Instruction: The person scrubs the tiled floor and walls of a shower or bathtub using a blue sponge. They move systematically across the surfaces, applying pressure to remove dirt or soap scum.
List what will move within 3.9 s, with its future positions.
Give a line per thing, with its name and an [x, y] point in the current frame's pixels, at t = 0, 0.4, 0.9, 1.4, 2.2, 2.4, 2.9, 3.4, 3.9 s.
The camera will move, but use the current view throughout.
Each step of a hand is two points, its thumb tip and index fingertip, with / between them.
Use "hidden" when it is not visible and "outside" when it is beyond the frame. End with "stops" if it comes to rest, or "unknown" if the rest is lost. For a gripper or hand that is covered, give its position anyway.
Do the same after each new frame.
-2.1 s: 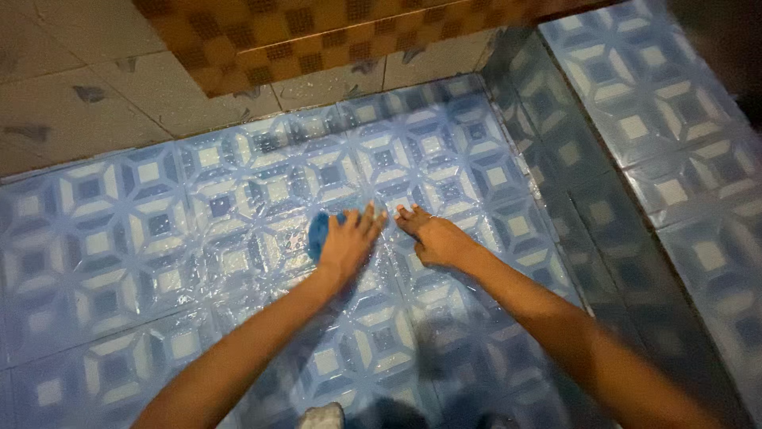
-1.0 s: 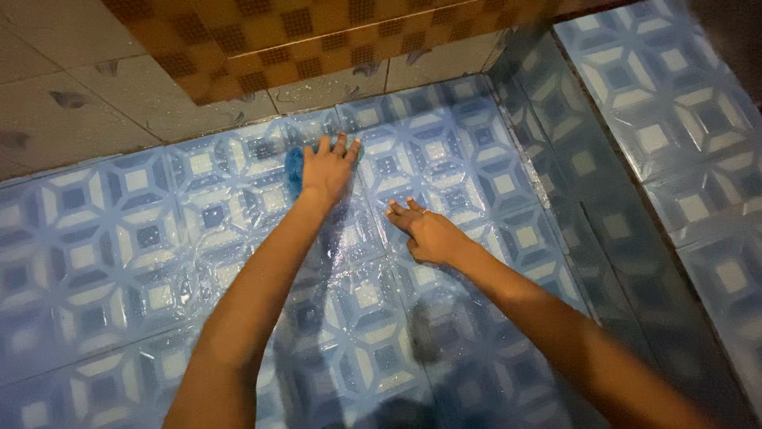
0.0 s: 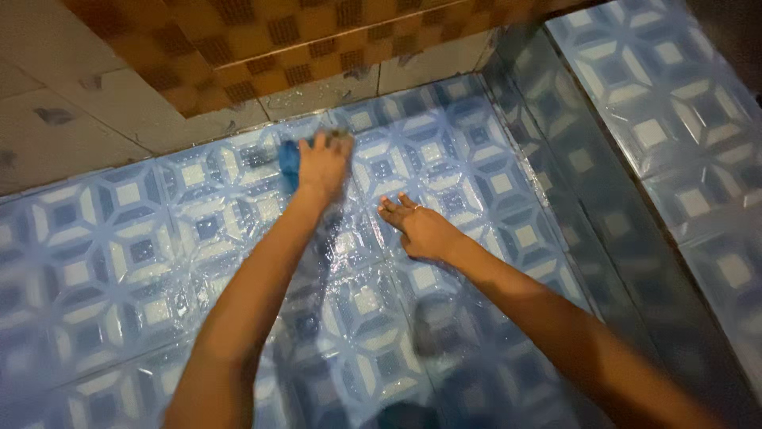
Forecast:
blue scrubbing sponge: [300, 158] [323, 254] [353, 231] [348, 269] [420, 268] [507, 251] [519, 243] [464, 230] [388, 263]
left hand: [339, 161]/[348, 136] [360, 264]/[373, 225] [340, 238]/[337, 213] [326, 230]/[326, 211] [353, 239]/[358, 220] [354, 236]/[357, 217] [347, 232]/[350, 214] [350, 229]/[353, 210] [354, 228]/[353, 196]
right hand: [410, 238]/[382, 208] [408, 238]/[385, 221] [379, 212]/[371, 198] [354, 256]/[354, 232] [412, 282]/[394, 247] [476, 249]/[473, 208] [484, 244]/[501, 228] [452, 250]/[438, 213] [386, 280]/[369, 270]

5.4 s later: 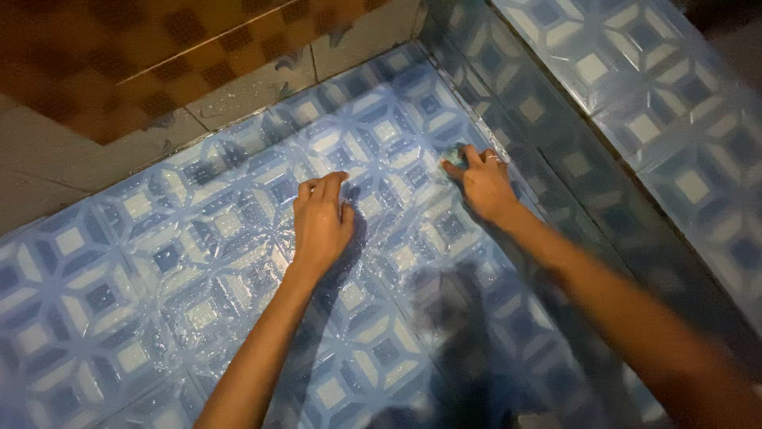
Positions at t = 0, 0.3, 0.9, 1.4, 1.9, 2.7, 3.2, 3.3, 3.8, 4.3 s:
blue scrubbing sponge: [466, 167] [449, 150] [408, 179] [445, 156] [492, 149] [470, 147] [474, 145] [476, 126] [457, 134] [344, 178]
left hand: [345, 205]/[345, 175] [352, 203]/[351, 171] [351, 203]/[350, 172] [336, 204]/[335, 174] [329, 207]/[328, 178] [308, 207]/[304, 177] [288, 194]/[284, 166] stops
right hand: [470, 191]/[443, 165] [442, 171]/[417, 149] [415, 197]/[389, 169] [437, 163]/[429, 130] [468, 145]/[465, 117] [444, 137]/[451, 106] [456, 143]/[448, 124] [446, 119]/[443, 97] [439, 132]/[424, 115] [339, 193]/[316, 182]

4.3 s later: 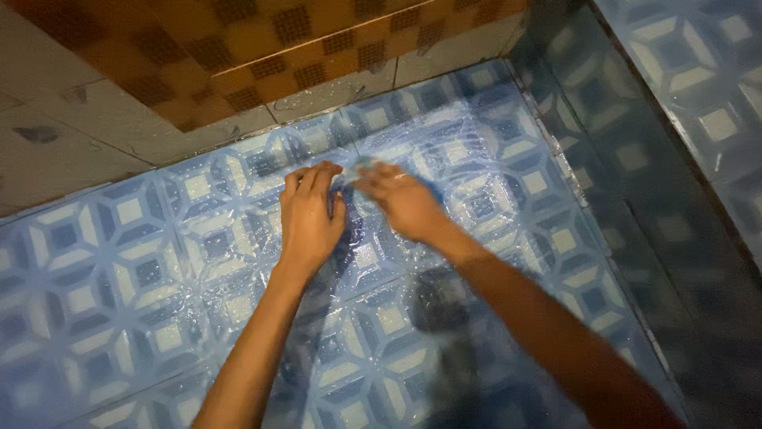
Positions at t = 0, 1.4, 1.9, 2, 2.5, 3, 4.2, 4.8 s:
blue scrubbing sponge: [391, 182] [343, 144] [459, 113] [388, 141] [493, 106] [354, 150] [517, 83] [535, 142]
left hand: [336, 198]/[337, 168] [339, 196]/[341, 167] [333, 205]/[338, 170] [335, 203]/[339, 167] [332, 202]/[337, 172] [331, 205]/[335, 175] [364, 186]/[370, 154] [394, 217]/[407, 186]
right hand: [382, 197]/[361, 182] [313, 163]/[307, 143] [436, 119]/[442, 113] [369, 154]/[371, 142] [461, 100]/[469, 79] [336, 177]/[328, 148] [459, 98]/[487, 59] [472, 161]/[504, 112]

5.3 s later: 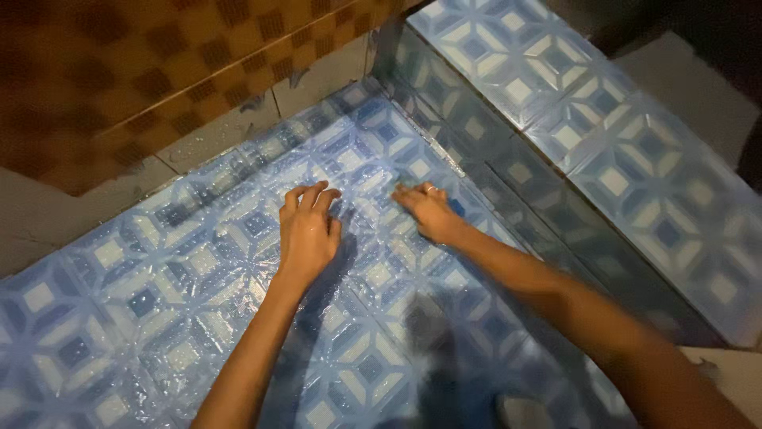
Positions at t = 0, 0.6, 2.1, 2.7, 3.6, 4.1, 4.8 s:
blue scrubbing sponge: [431, 200] [386, 197] [462, 180] [443, 214] [465, 205] [451, 221] [431, 220]
left hand: [332, 221]/[337, 193] [276, 252]/[280, 214] [395, 226]/[397, 191] [406, 222]/[407, 187] [417, 217]/[418, 184] [420, 218]/[420, 184] [412, 221]/[410, 192]
right hand: [422, 210]/[391, 195] [398, 229]/[354, 224] [444, 186]/[433, 164] [454, 213]/[427, 198] [461, 218]/[444, 194] [461, 233]/[442, 208] [443, 219]/[422, 201]

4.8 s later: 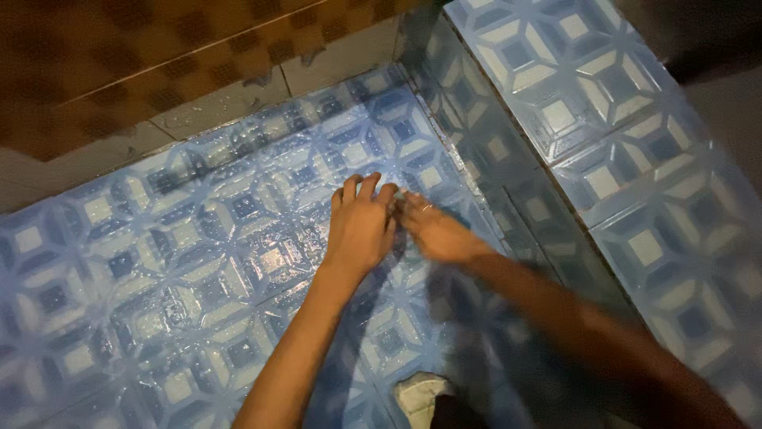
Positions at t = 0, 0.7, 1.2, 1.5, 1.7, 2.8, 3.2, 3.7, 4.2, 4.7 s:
blue scrubbing sponge: [419, 214] [411, 204] [441, 215] [453, 141] [436, 120] [406, 97] [417, 118] [414, 90] [407, 94] [394, 105]
left hand: [387, 217]/[392, 185] [377, 216]/[382, 179] [372, 214]/[375, 179] [378, 219]/[383, 182] [379, 218]/[385, 180] [390, 189]/[399, 154] [370, 194]/[377, 162] [369, 194]/[378, 160] [372, 194]/[379, 160] [374, 196]/[383, 165]
right hand: [432, 215]/[414, 192] [412, 201]/[400, 187] [435, 227]/[416, 204] [443, 148]/[433, 121] [425, 123]/[415, 100] [392, 110]/[385, 84] [409, 130]/[390, 110] [398, 111]/[397, 74] [386, 111]/[390, 91] [391, 119]/[388, 93]

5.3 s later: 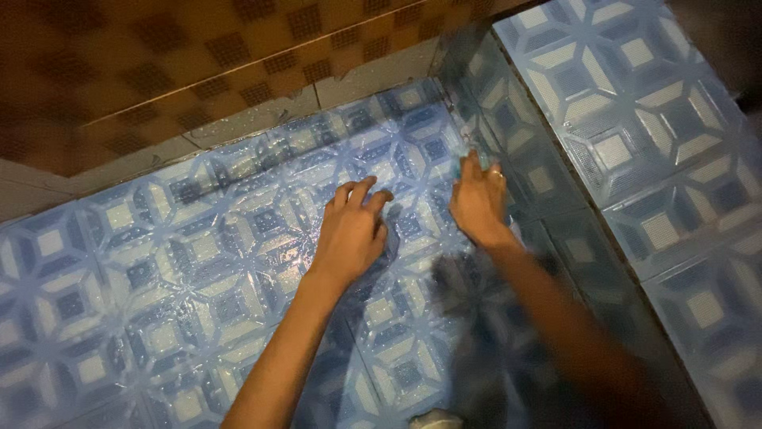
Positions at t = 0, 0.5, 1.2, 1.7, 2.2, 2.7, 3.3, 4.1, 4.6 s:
blue scrubbing sponge: [479, 179] [431, 103] [430, 191] [431, 194] [388, 195] [382, 190] [393, 158] [445, 121] [465, 145]
left hand: [380, 226]/[389, 196] [385, 228]/[394, 195] [396, 221]/[392, 190] [419, 190]/[371, 171] [377, 206]/[351, 186] [400, 224]/[398, 183] [405, 174]/[388, 132] [467, 130]/[449, 86] [470, 161]/[461, 115]
right hand: [457, 186]/[466, 157] [414, 111]/[422, 83] [445, 173]/[444, 162] [443, 168]/[449, 151] [418, 182]/[418, 165] [462, 157]/[440, 131] [495, 130]/[468, 93] [493, 118]/[477, 77] [503, 115]/[481, 75]

